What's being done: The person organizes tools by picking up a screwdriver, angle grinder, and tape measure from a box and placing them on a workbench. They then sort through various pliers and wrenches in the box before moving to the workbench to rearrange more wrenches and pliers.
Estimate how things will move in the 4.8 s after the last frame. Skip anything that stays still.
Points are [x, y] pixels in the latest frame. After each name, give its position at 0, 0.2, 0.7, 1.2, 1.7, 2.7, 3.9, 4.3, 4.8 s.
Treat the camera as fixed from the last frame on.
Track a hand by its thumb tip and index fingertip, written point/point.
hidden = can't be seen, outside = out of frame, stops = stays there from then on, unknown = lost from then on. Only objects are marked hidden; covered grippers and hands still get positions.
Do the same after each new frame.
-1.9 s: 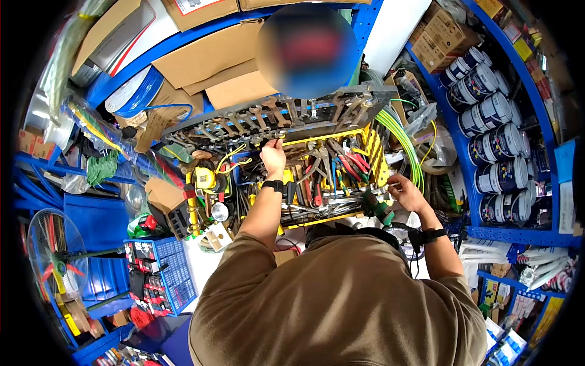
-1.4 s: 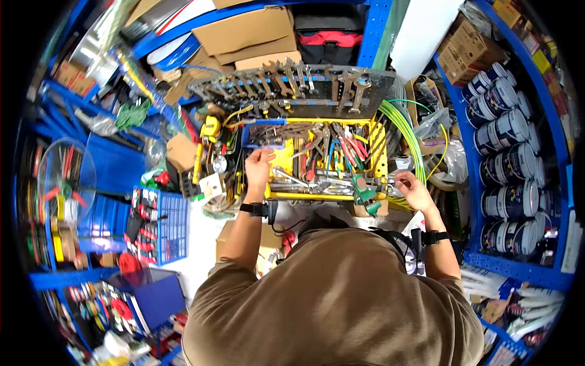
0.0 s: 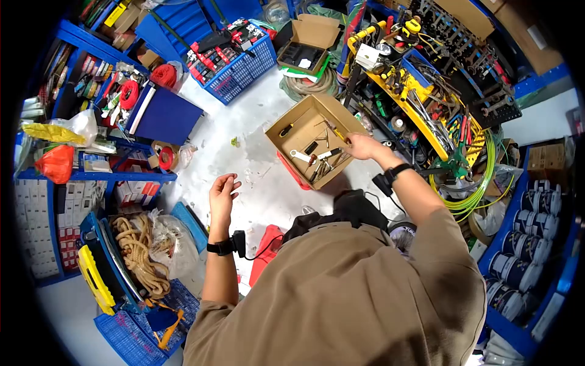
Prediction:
yellow-handled pliers: [335, 132] [335, 132] [335, 132] [335, 132] [324, 132] [317, 134] [349, 165] [455, 162] [507, 171]
long metal drill bit: hidden hidden hidden hidden hidden hidden hidden [410, 127] [478, 123]
thin wooden-handled tool: hidden hidden hidden hidden hidden hidden hidden [440, 176] [490, 181]
left hand: [229, 176]/[233, 174] [246, 160]/[249, 159] [280, 155]/[280, 154] [289, 157]/[287, 156] [291, 164]/[290, 163] [293, 162]/[292, 163] [312, 138]/[329, 133] [416, 127]/[415, 111] [480, 122]/[480, 121]
right hand: [346, 146]/[348, 138] [330, 137]/[332, 126] [319, 135]/[323, 117] [321, 137]/[327, 123] [322, 138]/[327, 128] [317, 134]/[317, 133] [331, 150]/[325, 148] [455, 145]/[449, 144] [512, 158]/[509, 159]

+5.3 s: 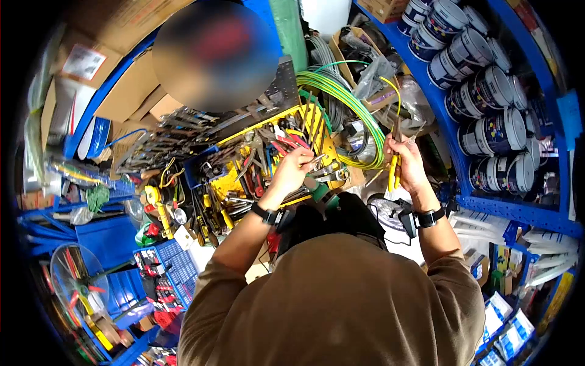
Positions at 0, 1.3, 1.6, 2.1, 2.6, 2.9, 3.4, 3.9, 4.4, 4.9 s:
yellow-handled pliers: [396, 160] [442, 155] [443, 161] [440, 167] [439, 168] [442, 169] [440, 168] [437, 166] [431, 159] [385, 146]
long metal drill bit: [312, 162] [340, 133] [340, 132] [339, 132] [339, 134] [342, 137] [339, 137] [341, 134] [341, 134] hidden
thin wooden-handled tool: [387, 166] [432, 160] [432, 166] [427, 172] [428, 174] [429, 174] [428, 173] [425, 173] [425, 162] [350, 190]
left hand: [313, 164]/[312, 155] [328, 154]/[323, 149] [331, 155]/[327, 150] [331, 153]/[325, 150] [334, 157]/[325, 154] [335, 168]/[323, 163] [321, 165]/[321, 158] [325, 161]/[317, 157] [365, 154]/[362, 154] [349, 194]/[350, 192]
right hand: [391, 139]/[388, 140] [441, 140]/[438, 139] [443, 145]/[440, 143] [440, 150]/[437, 150] [438, 153]/[435, 152] [441, 153]/[438, 152] [439, 151]/[436, 151] [434, 151]/[431, 152] [430, 140]/[425, 141] [379, 128]/[372, 126]

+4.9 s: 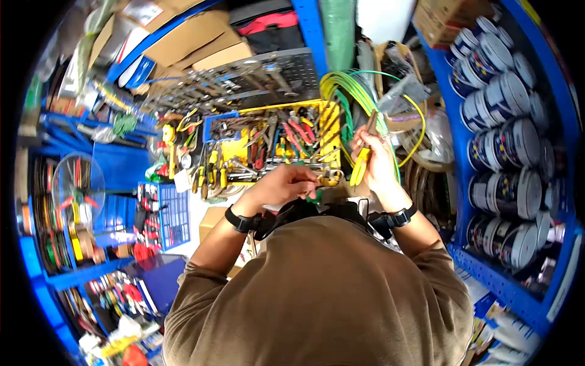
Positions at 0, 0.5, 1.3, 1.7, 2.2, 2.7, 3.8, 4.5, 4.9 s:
yellow-handled pliers: [365, 152] [304, 156] [237, 156] [241, 151] [244, 154] [218, 157] [276, 145] [284, 143] [284, 143]
thin wooden-handled tool: [315, 180] [212, 154] hidden hidden hidden hidden hidden hidden hidden
metal hex key: hidden hidden [222, 129] [207, 128] [214, 126] hidden hidden hidden hidden
left hand: [313, 183]/[316, 182] [215, 143]/[218, 143] [223, 135]/[230, 131] [200, 123]/[204, 122] [209, 123]/[215, 121] [208, 162]/[214, 160] [266, 142]/[270, 145] [231, 191]/[233, 188] [208, 272]/[209, 268]
right hand: [363, 132]/[359, 129] [292, 136]/[289, 136] [219, 139]/[221, 144] [223, 130]/[225, 137] [226, 132]/[229, 140] [210, 136]/[217, 143] [288, 158]/[297, 156] [321, 198]/[323, 192] [281, 248]/[283, 240]

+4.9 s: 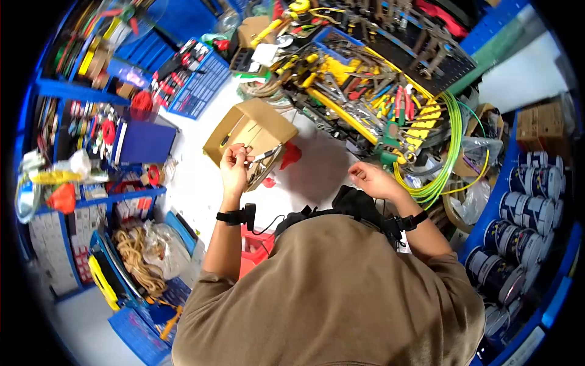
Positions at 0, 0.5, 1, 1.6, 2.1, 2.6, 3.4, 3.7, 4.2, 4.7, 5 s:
black and yellow screwdriver: [225, 140] [225, 140] [225, 140] [225, 140] [227, 140] [203, 159] [191, 198] [210, 170] [260, 95] [299, 64] [303, 63]
small black tool case: hidden [244, 152] [244, 152] [238, 150] [231, 148] [210, 161] [215, 145] [322, 62] [336, 40] hidden hidden
left hand: [242, 147]/[244, 144] [186, 243]/[187, 241] [185, 228]/[187, 225] [194, 198]/[196, 198] [202, 197]/[205, 197] [198, 194]/[197, 194] [182, 204]/[184, 202] [199, 175]/[202, 175] [255, 99]/[253, 99] [304, 74]/[301, 65] [305, 78]/[302, 70]
right hand: [351, 177]/[353, 171] [248, 205]/[249, 195] [242, 153]/[243, 149] [238, 150]/[238, 145] [230, 147]/[227, 142] [209, 159]/[206, 159] [208, 157]/[206, 142] [327, 64]/[328, 58] [339, 35]/[347, 36] [358, 50]/[356, 50] [365, 56]/[364, 56]

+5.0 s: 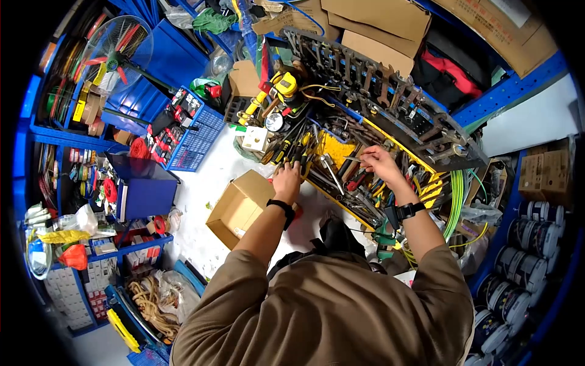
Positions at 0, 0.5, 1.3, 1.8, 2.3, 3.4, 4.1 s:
flat silver ring spanner: [242, 232] [242, 232] [242, 232] [242, 232] [242, 232] [222, 244] [211, 225]
small red-handled screwdriver: [251, 236] [251, 236] [251, 236] [251, 236] [253, 238] [212, 247] [290, 151]
left hand: [299, 175]/[296, 165] [218, 206]/[218, 206] [199, 264]/[200, 262] [224, 269]/[224, 267] [215, 269]/[215, 268] [201, 269]/[202, 265] [203, 246]/[206, 248]
right hand: [364, 153]/[363, 151] [317, 182]/[319, 176] [237, 219]/[237, 214] [247, 197]/[247, 194] [247, 240]/[245, 229] [204, 247]/[207, 249] [283, 143]/[290, 160]

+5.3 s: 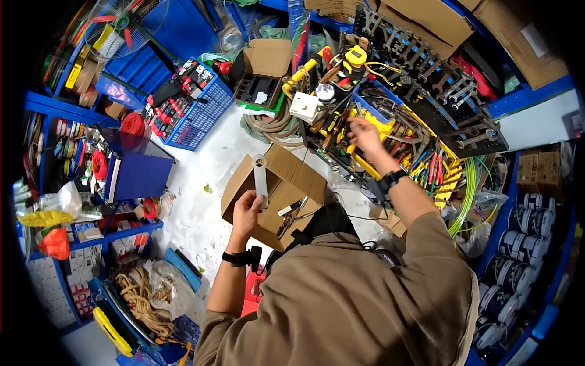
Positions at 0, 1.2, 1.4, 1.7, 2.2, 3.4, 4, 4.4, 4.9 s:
open cardboard box: [275, 196] [274, 198] [274, 197] [275, 196] [262, 191] [258, 189] [233, 204] [225, 203] [226, 196]
flat silver ring spanner: [261, 181] [387, 150] [403, 165] [411, 168] [443, 128] [440, 112] hidden hidden hidden
bunch of metal wrenches and bits: [288, 221] [287, 224] [288, 224] [290, 222] [274, 223] [273, 217] [260, 222] [262, 221] [269, 220]
black and white flat tool: [289, 209] [289, 208] [291, 208] [291, 209] [278, 206] [274, 203] stops
left hand: [262, 193]/[264, 195] [241, 210]/[227, 215] [251, 225]/[245, 226] [258, 228]/[256, 223] [238, 215]/[239, 218] [250, 226]/[244, 223] [243, 246]/[240, 242] [251, 246]/[246, 241] [251, 237]/[248, 240]
right hand: [350, 125]/[346, 120] [381, 152]/[379, 157] [399, 166]/[399, 165] [406, 173]/[405, 167] [438, 129]/[440, 126] [433, 109]/[443, 116] [271, 208]/[270, 200] [263, 221]/[263, 219] [267, 219]/[267, 217]

